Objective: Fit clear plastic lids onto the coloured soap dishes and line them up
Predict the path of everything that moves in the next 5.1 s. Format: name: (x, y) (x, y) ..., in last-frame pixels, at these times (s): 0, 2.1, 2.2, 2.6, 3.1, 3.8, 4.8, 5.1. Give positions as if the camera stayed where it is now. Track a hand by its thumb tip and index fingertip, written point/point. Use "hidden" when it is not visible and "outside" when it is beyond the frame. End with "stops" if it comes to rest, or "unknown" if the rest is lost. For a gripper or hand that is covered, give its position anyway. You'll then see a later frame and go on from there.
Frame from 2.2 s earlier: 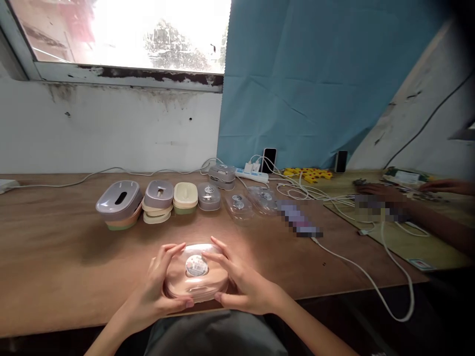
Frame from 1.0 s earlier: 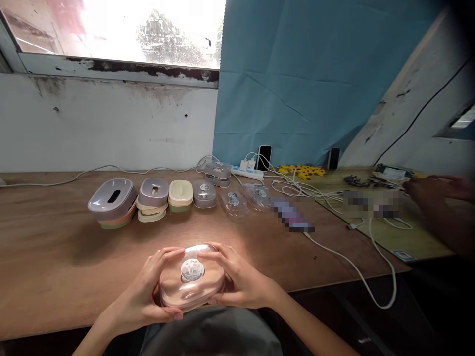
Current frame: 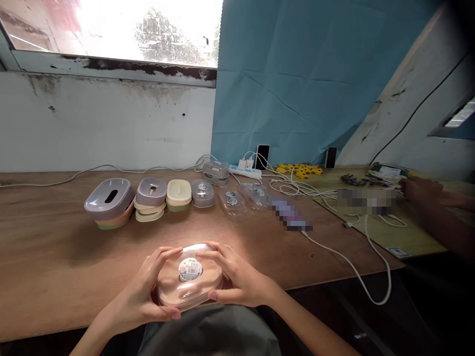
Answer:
pink soap dish with clear lid: (190, 278) (205, 197) stops
cream soap dish base: (178, 189) (177, 187) (178, 184) (190, 246) (204, 267) (198, 282) hidden hidden
purple slotted soap dish: (151, 190) (151, 190) (151, 190) (154, 189) (182, 245) (199, 260) (196, 267) (195, 269)
clear plastic lid with sticker: (256, 193) (256, 193) (256, 193) (256, 193) (256, 193) (256, 193) (237, 192) (196, 260)
left hand: (180, 307)/(181, 251) (166, 262)/(175, 250) (163, 246)/(172, 237) (167, 197)/(154, 185) (171, 256)/(171, 214) (180, 273)/(201, 248) (185, 284)/(174, 244) (181, 286)/(171, 242)
right hand: (209, 301)/(196, 255) (178, 206)/(179, 200) (183, 200)/(183, 198) (216, 256)/(209, 258) (233, 258)/(233, 254) (212, 291)/(206, 256) (238, 205)/(246, 188) (215, 296)/(203, 254)

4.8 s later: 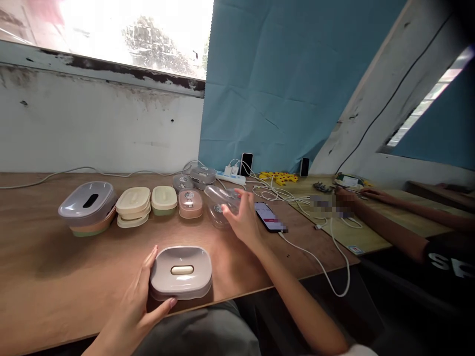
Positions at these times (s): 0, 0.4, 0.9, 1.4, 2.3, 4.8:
purple slotted soap dish: (181, 272) (179, 273) (181, 270) (184, 262) (192, 168) (184, 176)
clear plastic lid with sticker: (223, 198) (181, 265) (181, 263) (184, 256) (192, 164) (184, 172)
left hand: (169, 290)/(159, 250) (165, 292)/(156, 248) (163, 282)/(160, 249) (157, 276)/(152, 247) (156, 277)/(158, 251) unknown
right hand: (222, 210)/(230, 194) (199, 300)/(188, 258) (205, 290)/(185, 261) (199, 288)/(188, 253) (193, 171)/(202, 164) unknown

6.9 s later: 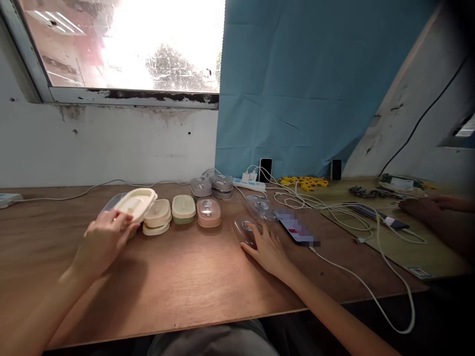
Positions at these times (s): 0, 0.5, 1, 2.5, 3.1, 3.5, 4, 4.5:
cream soap dish base: (136, 205) (206, 275) (203, 279) hidden hidden hidden hidden hidden
purple slotted soap dish: (111, 205) (111, 205) (125, 200) (206, 288) (205, 292) (200, 296) (199, 292) (199, 291)
clear plastic lid with sticker: (247, 231) (250, 232) (250, 232) (212, 262) (204, 283) (199, 289) (198, 284) (198, 283)
left hand: (136, 223)/(133, 222) (176, 263)/(182, 247) (133, 205)/(112, 192) (192, 314)/(185, 247) (198, 311)/(199, 262) (197, 313)/(190, 273) (197, 304)/(191, 271) (195, 310)/(190, 268)
right hand: (245, 242)/(247, 226) (228, 283)/(222, 256) (225, 301)/(221, 252) (233, 291)/(223, 252) (237, 314)/(208, 293) (224, 337)/(206, 273) (219, 321)/(211, 255) (220, 326)/(205, 268)

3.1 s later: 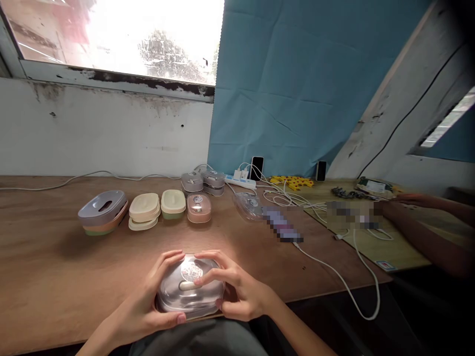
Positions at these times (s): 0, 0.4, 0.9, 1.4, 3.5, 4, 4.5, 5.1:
purple slotted soap dish: (191, 289) (186, 292) (185, 287) (186, 287) (188, 285) (188, 285) (186, 287) (224, 234)
clear plastic lid with sticker: (191, 279) (186, 285) (184, 279) (185, 278) (187, 276) (187, 276) (185, 278) (227, 227)
left hand: (183, 308)/(186, 258) (182, 310)/(177, 270) (182, 301)/(177, 268) (180, 307)/(177, 264) unknown
right hand: (223, 309)/(194, 290) (208, 333)/(193, 270) (204, 317)/(199, 252) (205, 322)/(192, 265) unknown

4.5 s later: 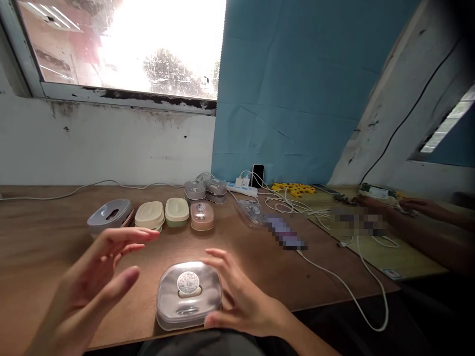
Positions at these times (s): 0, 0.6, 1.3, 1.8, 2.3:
purple slotted soap dish: (189, 297) (227, 242) (226, 214) stops
clear plastic lid with sticker: (189, 287) (229, 235) (226, 209) stops
right hand: (206, 318)/(200, 259) (228, 255)/(232, 234) (218, 234)/(216, 219) (241, 219)/(243, 208) (237, 222)/(239, 211)

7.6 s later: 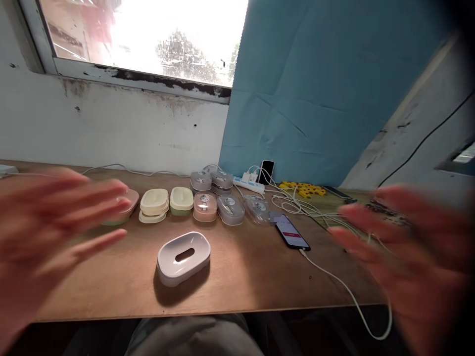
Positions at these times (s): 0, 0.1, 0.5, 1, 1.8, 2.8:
purple slotted soap dish: (184, 257) (184, 257) (187, 256) (204, 265) (189, 278) (190, 285)
clear plastic lid with sticker: (258, 208) (258, 208) (258, 208) (256, 206) (219, 227) (191, 277)

